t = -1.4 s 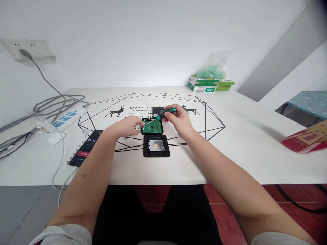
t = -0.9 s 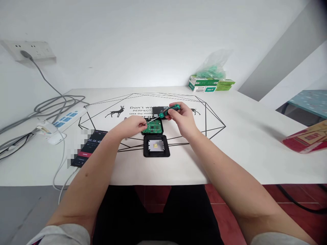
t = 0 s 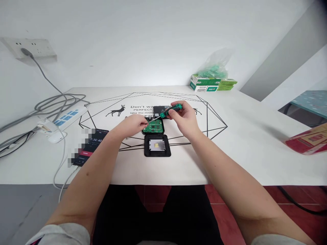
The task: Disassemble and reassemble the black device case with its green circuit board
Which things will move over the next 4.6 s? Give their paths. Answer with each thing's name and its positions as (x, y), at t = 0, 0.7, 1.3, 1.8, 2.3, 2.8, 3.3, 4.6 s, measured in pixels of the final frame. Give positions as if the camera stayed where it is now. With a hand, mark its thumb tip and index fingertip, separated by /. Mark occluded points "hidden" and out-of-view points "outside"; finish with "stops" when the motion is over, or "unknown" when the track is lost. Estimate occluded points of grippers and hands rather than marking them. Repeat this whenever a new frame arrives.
green and black screwdriver: (169, 111) (162, 117) (154, 117) (152, 120) (154, 119) (154, 118) (157, 118) (159, 119)
left hand: (147, 125)/(145, 130) (146, 134)/(145, 138) (148, 140)/(150, 143) (148, 139)/(150, 143) (143, 130)/(145, 134) (132, 126)/(136, 126) (133, 129)/(137, 129) (138, 123)/(137, 126)
right hand: (167, 110)/(171, 106) (161, 122)/(159, 108) (156, 121)/(149, 104) (153, 123)/(144, 109) (156, 119)/(148, 107) (156, 118)/(154, 111) (157, 118)/(156, 112) (155, 120)/(160, 114)

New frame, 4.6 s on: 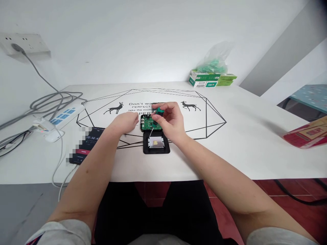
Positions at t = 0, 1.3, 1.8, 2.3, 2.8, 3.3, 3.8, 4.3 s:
green and black screwdriver: (157, 116) (155, 117) (154, 116) (153, 117) (155, 113) (170, 103) (167, 105) (153, 121)
left hand: (137, 120)/(135, 124) (144, 124)/(142, 128) (145, 127)/(140, 129) (143, 129)/(142, 130) (143, 130)/(146, 129) (151, 129)/(152, 127) (151, 133)/(151, 131) (147, 146)/(151, 146)
right hand: (152, 117)/(158, 110) (153, 116)/(156, 110) (149, 118)/(154, 108) (154, 115)/(153, 107) (152, 115)/(158, 103) (169, 104)/(178, 91) (166, 107)/(172, 94) (151, 125)/(152, 111)

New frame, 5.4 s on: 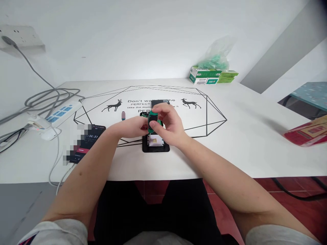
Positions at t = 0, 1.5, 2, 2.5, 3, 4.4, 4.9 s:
left hand: (145, 130)/(146, 132) (131, 123)/(132, 125) (131, 124)/(132, 126) (132, 124)/(132, 127) (134, 123)/(133, 126) unknown
right hand: (152, 123)/(152, 113) (157, 121)/(149, 113) (158, 118)/(147, 112) (148, 126)/(159, 115) (153, 122)/(153, 116) (149, 124)/(151, 116) (149, 125)/(144, 115)

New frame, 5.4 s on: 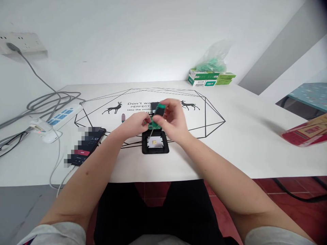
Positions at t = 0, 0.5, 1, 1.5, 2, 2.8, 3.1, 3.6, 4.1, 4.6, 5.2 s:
green and black screwdriver: (158, 114) (169, 107) (165, 110) (162, 113) (166, 109) (165, 116) (165, 116) (164, 121) (169, 119) (164, 121) (168, 119)
left hand: (146, 126)/(149, 125) (151, 132)/(151, 131) (149, 133)/(151, 132) (149, 136)/(152, 135) (151, 136)/(155, 134) (159, 144)/(163, 143) (159, 143)/(164, 142) (155, 131)/(160, 133) (151, 128)/(156, 131) (150, 127)/(154, 130) (150, 127)/(154, 130)
right hand: (154, 118)/(160, 104) (165, 110)/(174, 96) (159, 116)/(166, 102) (158, 118)/(161, 104) (161, 113)/(168, 97) (158, 120)/(162, 109) (158, 120)/(164, 109) (169, 114)/(160, 113) (161, 117)/(171, 110) (170, 116)/(157, 112) (159, 118)/(170, 111)

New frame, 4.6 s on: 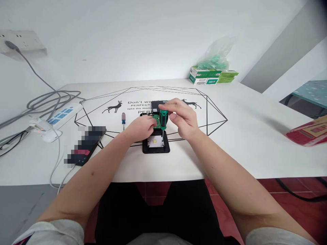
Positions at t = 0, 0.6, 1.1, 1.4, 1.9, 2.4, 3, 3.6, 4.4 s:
left hand: (150, 125)/(154, 129) (150, 126)/(154, 129) (150, 126)/(154, 129) (150, 127)/(154, 130) (150, 126)/(154, 130) (150, 126)/(154, 130) (150, 127)/(154, 131) (150, 126)/(154, 130) (157, 134)/(155, 134)
right hand: (170, 115)/(158, 110) (160, 117)/(170, 109) (171, 111)/(160, 112) (167, 114)/(162, 111) (162, 119)/(166, 113) (166, 114)/(157, 113) (170, 110)/(162, 111) (160, 113)/(172, 113) (159, 116)/(166, 117)

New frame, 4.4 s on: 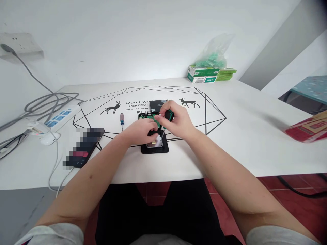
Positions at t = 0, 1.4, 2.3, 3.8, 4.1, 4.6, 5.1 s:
green and black screwdriver: (168, 118) (173, 137) stops
black case cover with metal plate: (155, 143) (152, 117) (156, 124) (156, 128) stops
black case with green circuit board: (152, 120) (152, 120) (153, 133) (154, 135) stops
left hand: (155, 134)/(154, 134) (152, 113)/(149, 111) (141, 124)/(147, 116) (151, 137)/(153, 123) (151, 135)/(151, 122) (151, 133)/(149, 121) (139, 121)/(142, 117)
right hand: (157, 116)/(163, 117) (152, 131)/(149, 107) (161, 135)/(149, 118) (159, 139)/(150, 124) (157, 140)/(148, 119) (150, 136)/(147, 117) (149, 137)/(148, 116)

